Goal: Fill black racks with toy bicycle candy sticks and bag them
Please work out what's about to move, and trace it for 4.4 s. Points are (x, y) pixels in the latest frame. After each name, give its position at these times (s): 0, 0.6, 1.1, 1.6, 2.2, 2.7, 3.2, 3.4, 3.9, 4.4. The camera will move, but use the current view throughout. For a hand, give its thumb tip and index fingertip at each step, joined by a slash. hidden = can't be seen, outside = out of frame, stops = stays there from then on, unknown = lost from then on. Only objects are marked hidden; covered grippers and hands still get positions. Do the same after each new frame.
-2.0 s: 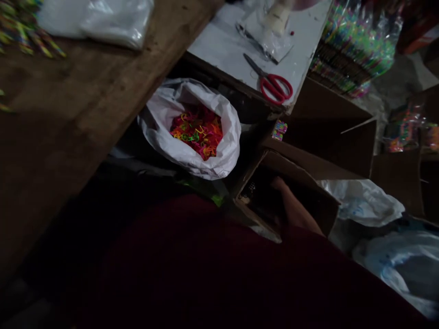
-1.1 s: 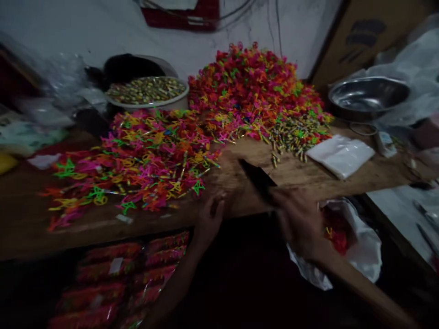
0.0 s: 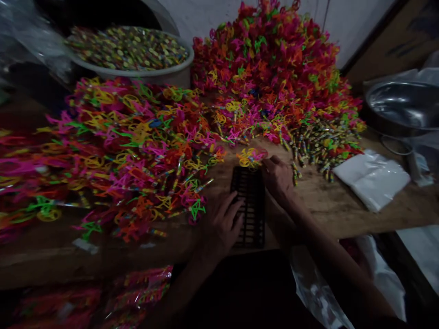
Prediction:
black slotted plastic rack: (248, 207) (250, 205) (260, 210) (264, 212) (267, 215) (269, 216) (265, 212) (267, 217) (259, 214) (256, 213)
yellow toy bicycle candy stick: (250, 159) (263, 165) (273, 161) (259, 170) (268, 171) (270, 172) (248, 165) (255, 169) (240, 170) (222, 177)
pink and lime toy bicycle candy stick: (259, 157) (271, 168) (282, 163) (270, 175) (271, 183) (272, 182) (278, 175) (280, 175) (285, 175) (285, 175)
left hand: (238, 211)/(243, 201) (244, 203)/(247, 193) (252, 204)/(255, 202) (272, 183)/(266, 178) (275, 183)/(269, 181) (280, 185)/(274, 182) (254, 179)/(248, 177) (258, 185)/(254, 179) (236, 178)/(234, 174) (228, 185)/(226, 179)
right hand: (263, 165)/(260, 165) (274, 174)/(268, 174) (281, 171)/(278, 171) (266, 189)/(261, 184) (280, 187)/(271, 179) (273, 193)/(268, 182) (293, 179)/(291, 176) (285, 178)/(281, 171) (258, 178)/(250, 171) (271, 204)/(263, 199)

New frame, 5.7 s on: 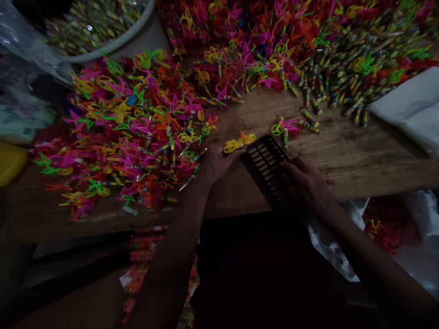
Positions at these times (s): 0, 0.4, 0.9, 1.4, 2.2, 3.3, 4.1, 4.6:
pink and lime toy bicycle candy stick: (286, 128) (286, 128) (286, 128) (286, 128) (297, 130) (269, 127) (265, 126) (264, 129)
right hand: (283, 173)/(277, 166) (284, 173)/(278, 167) (283, 173)/(277, 168) (284, 172)/(278, 168) (298, 144)/(299, 138) (266, 136)/(265, 139) (263, 137)/(264, 137) (263, 139)/(259, 137)

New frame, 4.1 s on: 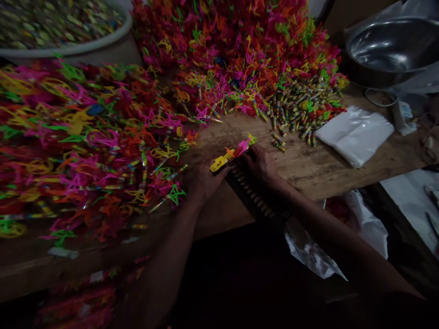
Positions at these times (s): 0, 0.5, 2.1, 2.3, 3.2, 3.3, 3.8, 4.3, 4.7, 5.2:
black slotted plastic rack: (254, 191) (252, 191) (252, 196) (256, 194) (264, 186) (265, 187) (266, 190) (268, 191) (269, 187) (270, 190)
yellow toy bicycle candy stick: (222, 161) (220, 164) (221, 172) (220, 169) (225, 170) (226, 171) (228, 172) (230, 166) stops
pink and lime toy bicycle candy stick: (244, 145) (243, 148) (238, 154) (240, 151) (241, 148) (243, 149) (243, 151) (241, 151) (243, 149) (245, 151)
pink toy bicycle candy stick with green handlebar: hidden hidden (230, 106) (249, 123) (253, 175) (253, 170) (241, 177) (238, 178) (236, 179) (233, 176)
left hand: (227, 169)/(222, 161) (227, 168)/(221, 163) (223, 174)/(223, 168) (225, 174)/(222, 169) (226, 180)/(227, 168) (225, 179)/(227, 167) (226, 181)/(229, 166) (247, 182)/(229, 150) (242, 177)/(235, 150) (238, 171)/(233, 150)
right hand: (243, 155)/(243, 154) (243, 156)/(239, 154) (228, 113)/(237, 119) (247, 133)/(256, 138) (246, 179)/(241, 177) (242, 175)/(240, 175) (239, 182)/(234, 181) (239, 182)/(236, 190) (238, 184)/(234, 190) (234, 182)/(231, 185)

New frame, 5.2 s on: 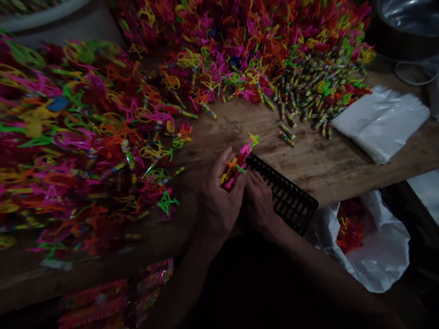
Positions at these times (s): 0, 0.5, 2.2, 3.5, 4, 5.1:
black slotted plastic rack: (278, 195) (276, 197) (262, 206) (258, 201) (263, 206) hidden
pink and lime toy bicycle candy stick: (248, 149) (247, 148) (236, 156) (240, 152) (240, 155) hidden
pink toy bicycle candy stick with green handlebar: (234, 178) (235, 176) (223, 188) hidden hidden hidden
pink and orange toy bicycle candy stick: hidden hidden (268, 158) (275, 161) (255, 157) (242, 157)
left hand: (240, 173)/(233, 148) (241, 166)/(235, 152) (225, 167)/(217, 142) (229, 159)/(237, 149) (228, 158)/(238, 152) unknown
right hand: (236, 183)/(232, 186) (240, 185)/(228, 177) (262, 169)/(259, 170) (261, 170)/(265, 172) (249, 161)/(247, 160) (244, 161)/(239, 156)

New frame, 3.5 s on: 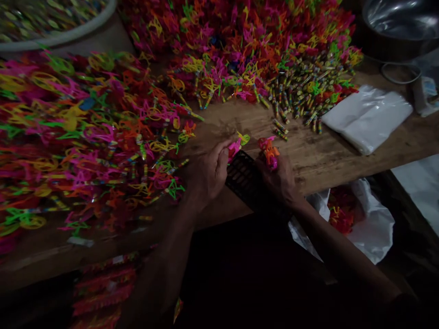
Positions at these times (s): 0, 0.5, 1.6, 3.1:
pink and orange toy bicycle candy stick: (269, 153) (251, 150) (240, 151) (230, 157)
right hand: (257, 161)/(260, 164) (246, 154)/(244, 153) (242, 154)/(238, 150) (253, 90)/(255, 95)

